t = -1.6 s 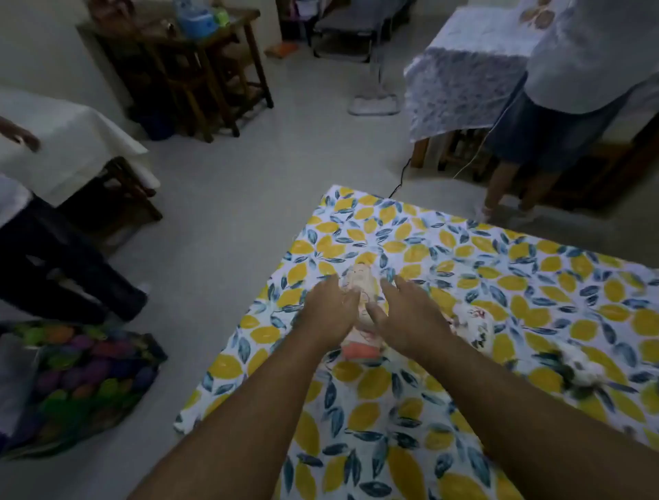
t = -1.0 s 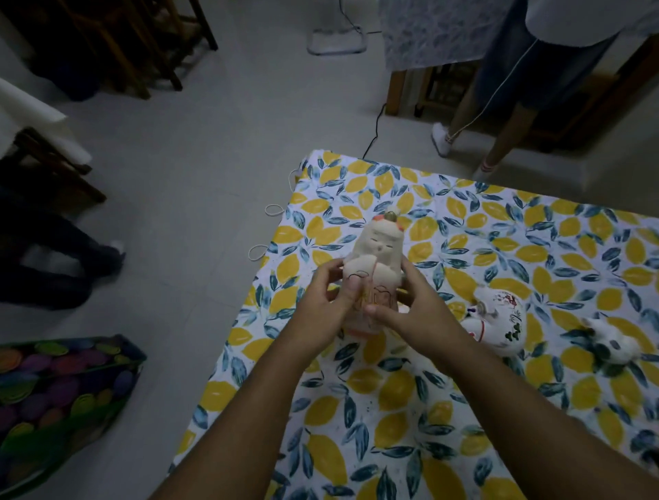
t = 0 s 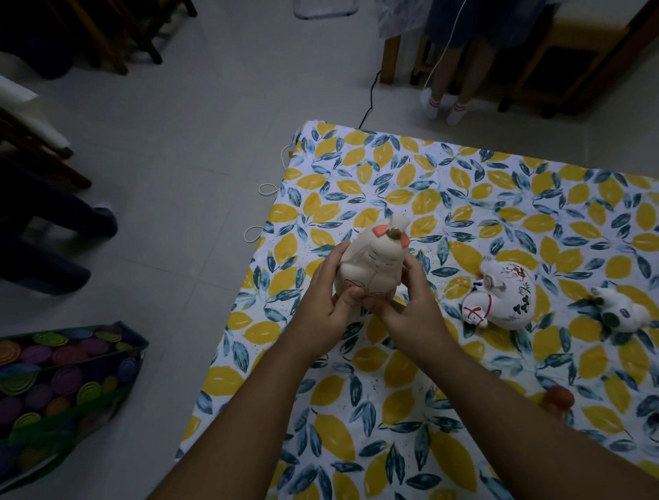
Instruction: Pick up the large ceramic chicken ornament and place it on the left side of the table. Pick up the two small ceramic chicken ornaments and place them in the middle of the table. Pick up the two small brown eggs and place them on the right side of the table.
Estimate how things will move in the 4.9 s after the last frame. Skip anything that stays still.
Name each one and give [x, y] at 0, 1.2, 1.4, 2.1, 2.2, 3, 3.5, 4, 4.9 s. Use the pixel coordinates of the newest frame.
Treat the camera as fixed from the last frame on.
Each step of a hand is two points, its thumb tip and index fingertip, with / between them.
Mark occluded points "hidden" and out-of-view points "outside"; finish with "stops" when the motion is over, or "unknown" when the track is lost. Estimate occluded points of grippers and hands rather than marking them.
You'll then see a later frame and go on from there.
white ceramic ornament with red and purple markings: [501, 295] [512, 294] [534, 293] [499, 298] [503, 299] [497, 303] stops
tiny white ceramic ornament: [621, 310] [620, 306] [609, 306] [571, 323] [572, 323] [570, 330] stops
small brown egg-like ornament: [555, 402] [555, 402] [555, 402] [555, 402] [555, 402] [555, 402] [565, 400] [639, 407] [649, 357]
left hand: [360, 281]/[345, 241] [546, 310]/[472, 260] [580, 321]/[504, 263] [511, 319]/[488, 278] [509, 323]/[497, 280] [578, 343]/[546, 285] [578, 416]/[552, 379] [658, 426]/[646, 386] outside/[658, 346]
right hand: [367, 295]/[385, 247] [621, 309]/[637, 291] [599, 313]/[614, 293] [558, 338]/[575, 302] [559, 337]/[573, 301] [594, 359]/[621, 320] outside outside outside

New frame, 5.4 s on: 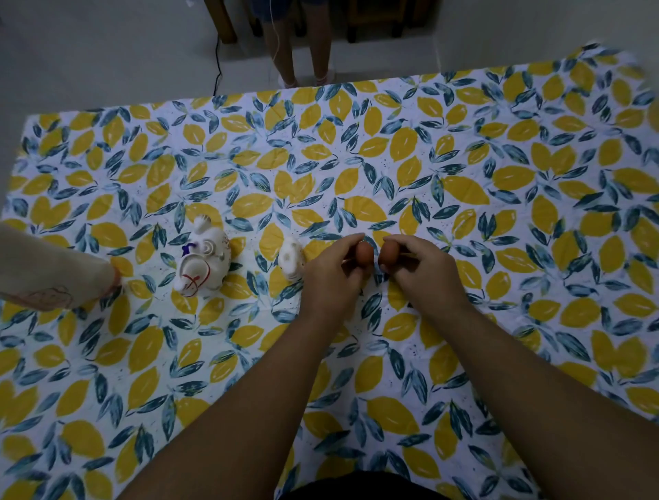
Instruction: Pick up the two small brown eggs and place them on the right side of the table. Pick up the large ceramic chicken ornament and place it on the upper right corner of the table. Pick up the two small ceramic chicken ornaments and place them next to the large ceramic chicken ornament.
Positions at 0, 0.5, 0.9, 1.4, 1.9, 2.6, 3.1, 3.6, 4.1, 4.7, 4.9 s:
tall white ceramic figurine: [49, 272] [49, 272] [49, 272] [49, 272] [52, 252] [413, 103] outside outside outside stops
white ceramic ornament with red and purple markings: [204, 259] [204, 259] [204, 259] [204, 259] [204, 259] [204, 259] [204, 259] [204, 259] [204, 259] [204, 259] [226, 244]
left hand: [357, 266]/[359, 236] [353, 270]/[362, 242] [357, 277]/[338, 237] [28, 338]/outside [9, 291]/outside [364, 76]/[384, 2] outside outside outside/[658, 57] [270, 252]/[239, 206] [243, 271]/[189, 217]
right hand: [389, 264]/[387, 238] [392, 269]/[386, 249] [371, 275]/[391, 225] [61, 328]/[81, 252] [14, 300]/[20, 253] [386, 170]/[492, 52] outside outside outside [285, 264]/[297, 214] [280, 277]/[275, 227]

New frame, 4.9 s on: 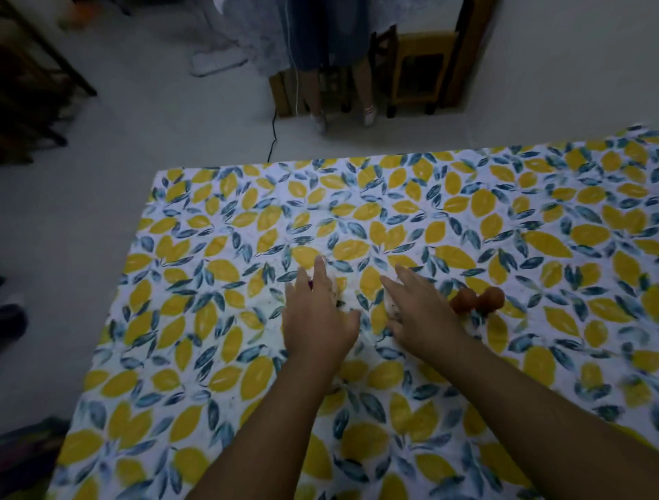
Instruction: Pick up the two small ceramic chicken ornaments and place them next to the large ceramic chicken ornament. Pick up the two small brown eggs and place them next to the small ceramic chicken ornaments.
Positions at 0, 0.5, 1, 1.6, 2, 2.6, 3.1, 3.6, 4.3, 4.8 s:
white ceramic ornament with red and purple markings: [344, 281] [420, 247] outside outside outside outside stops
tiny white ceramic ornament: hidden [475, 263] outside outside outside stops
small brown egg-like ornament: [463, 301] [463, 301] [463, 301] [463, 301] [463, 301] [463, 301] [476, 304] outside outside outside
small brown egg-like ornament: [490, 300] [490, 300] [490, 300] hidden hidden hidden [493, 305] outside outside outside
left hand: [361, 307]/[316, 257] [421, 269]/[407, 226] outside outside outside [584, 288]/[557, 245] [474, 311]/[481, 301] outside outside outside
right hand: [385, 315]/[382, 269] [443, 278]/[464, 237] outside outside outside [592, 303]/[598, 269] [503, 323]/[487, 299] outside outside outside

